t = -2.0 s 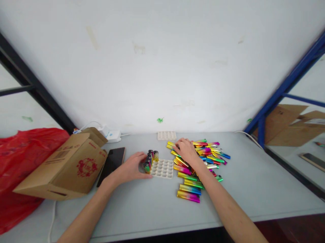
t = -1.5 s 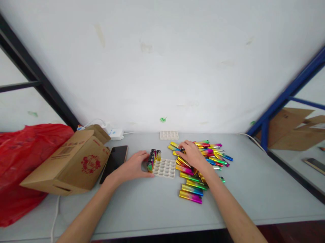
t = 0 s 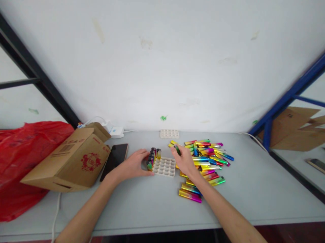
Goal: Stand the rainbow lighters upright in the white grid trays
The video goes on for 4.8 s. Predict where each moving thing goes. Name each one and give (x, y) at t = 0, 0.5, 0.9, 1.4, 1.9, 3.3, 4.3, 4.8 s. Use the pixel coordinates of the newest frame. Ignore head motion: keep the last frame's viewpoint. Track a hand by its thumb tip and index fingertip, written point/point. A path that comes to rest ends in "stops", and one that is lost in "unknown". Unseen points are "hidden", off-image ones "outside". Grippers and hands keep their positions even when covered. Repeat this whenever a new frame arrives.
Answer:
white grid tray: (162, 166) (162, 166) (162, 166) (162, 166) (167, 157) stops
green and gold lighter: (178, 150) (162, 155) (158, 154) (165, 148) stops
magenta and gold lighter: hidden hidden hidden (215, 151) (215, 149) (184, 149) (166, 153) (163, 152)
left hand: (154, 175)/(152, 158) (154, 175)/(152, 158) (155, 175)/(152, 159) (157, 172)/(154, 157) (159, 166)/(156, 152) (162, 165)/(155, 157) (162, 165)/(157, 157) (162, 165)/(157, 155)
right hand: (170, 147)/(175, 155) (160, 155)/(165, 161) (155, 160)/(161, 160) (214, 151)/(211, 151) (210, 151)/(209, 150) (182, 141)/(185, 155) (167, 153)/(165, 151) (164, 153)/(163, 151)

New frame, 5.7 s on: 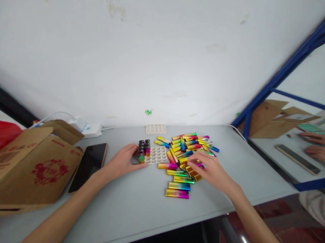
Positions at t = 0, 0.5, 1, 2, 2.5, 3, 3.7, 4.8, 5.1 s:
green and gold lighter: (200, 175) (200, 175) (202, 173) (178, 139) (172, 145) (165, 145) (148, 156) stops
blue and gold lighter: hidden hidden hidden hidden hidden hidden hidden (179, 142) (175, 135)
left hand: (147, 164)/(140, 156) (147, 163)/(140, 154) (147, 163)/(142, 149) (148, 164)/(143, 153) stops
right hand: (189, 162)/(188, 165) (205, 169)/(202, 166) (206, 175)/(202, 168) (175, 132)/(172, 131) (163, 141)/(171, 151) (161, 145)/(162, 149) (145, 157)/(151, 156) (182, 144)/(179, 138) (173, 137)/(172, 135)

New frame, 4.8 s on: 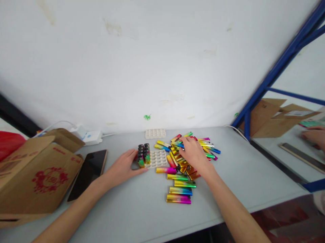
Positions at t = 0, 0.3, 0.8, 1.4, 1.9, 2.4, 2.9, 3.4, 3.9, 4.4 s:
blue and gold lighter: (179, 145) (175, 139) (174, 145) (171, 150) (167, 151) (152, 159) (148, 161) (145, 162) stops
right hand: (182, 147)/(179, 141) (172, 140)/(172, 138) (170, 137)/(167, 140) (164, 148)/(171, 156) (159, 150)/(164, 156) (148, 162)/(150, 164) (145, 165)/(151, 164) (146, 164)/(155, 163) (184, 133)/(181, 132) (214, 134)/(211, 134)

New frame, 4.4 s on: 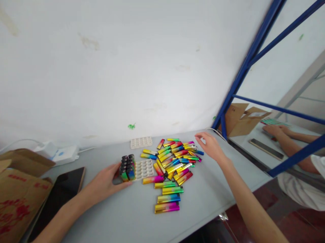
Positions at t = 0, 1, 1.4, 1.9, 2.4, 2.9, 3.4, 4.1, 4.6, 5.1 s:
white grid tray: (140, 169) (140, 169) (140, 169) (138, 172) (138, 175) (138, 178) (139, 177) stops
silver and gold lighter: (189, 146) (193, 146) (177, 137) (159, 156) (152, 160) (139, 162) stops
right hand: (196, 138)/(194, 139) (196, 143)/(196, 143) (175, 133)/(174, 136) (151, 155)/(161, 164) (145, 159)/(151, 166) (138, 164)/(142, 166) (140, 169)/(141, 166) (152, 159)/(153, 155) (154, 161)/(154, 156) (158, 181)/(154, 166)

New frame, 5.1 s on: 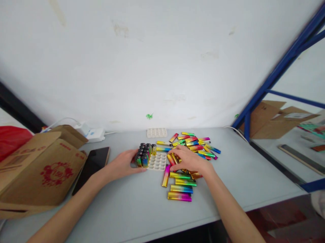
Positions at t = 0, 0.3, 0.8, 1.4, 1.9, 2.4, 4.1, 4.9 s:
red and gold lighter: (171, 161) (174, 156) (170, 142) (173, 146) (172, 147) (157, 151) (152, 151) (152, 151)
magenta and gold lighter: (166, 175) (166, 175) (166, 175) (166, 175) (166, 175) (166, 175) (167, 140) (177, 145)
right hand: (171, 169)/(168, 155) (170, 155)/(172, 147) (172, 142)/(171, 139) (165, 143)/(173, 153) (165, 144)/(169, 152) (156, 152)/(158, 156) (165, 143)/(166, 133) (170, 141)/(175, 151)

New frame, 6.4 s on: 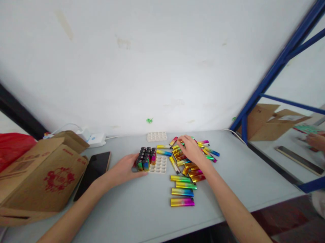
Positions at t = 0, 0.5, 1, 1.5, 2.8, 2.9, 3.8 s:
green and gold lighter: (188, 138) (188, 139) (185, 136) (175, 145) (164, 156) (162, 158) (152, 164)
right hand: (178, 142)/(177, 142) (189, 140)/(188, 141) (179, 133)/(179, 137) (169, 142)/(174, 152) (160, 156)/(165, 163) (158, 159)/(165, 166) (159, 159)/(163, 162)

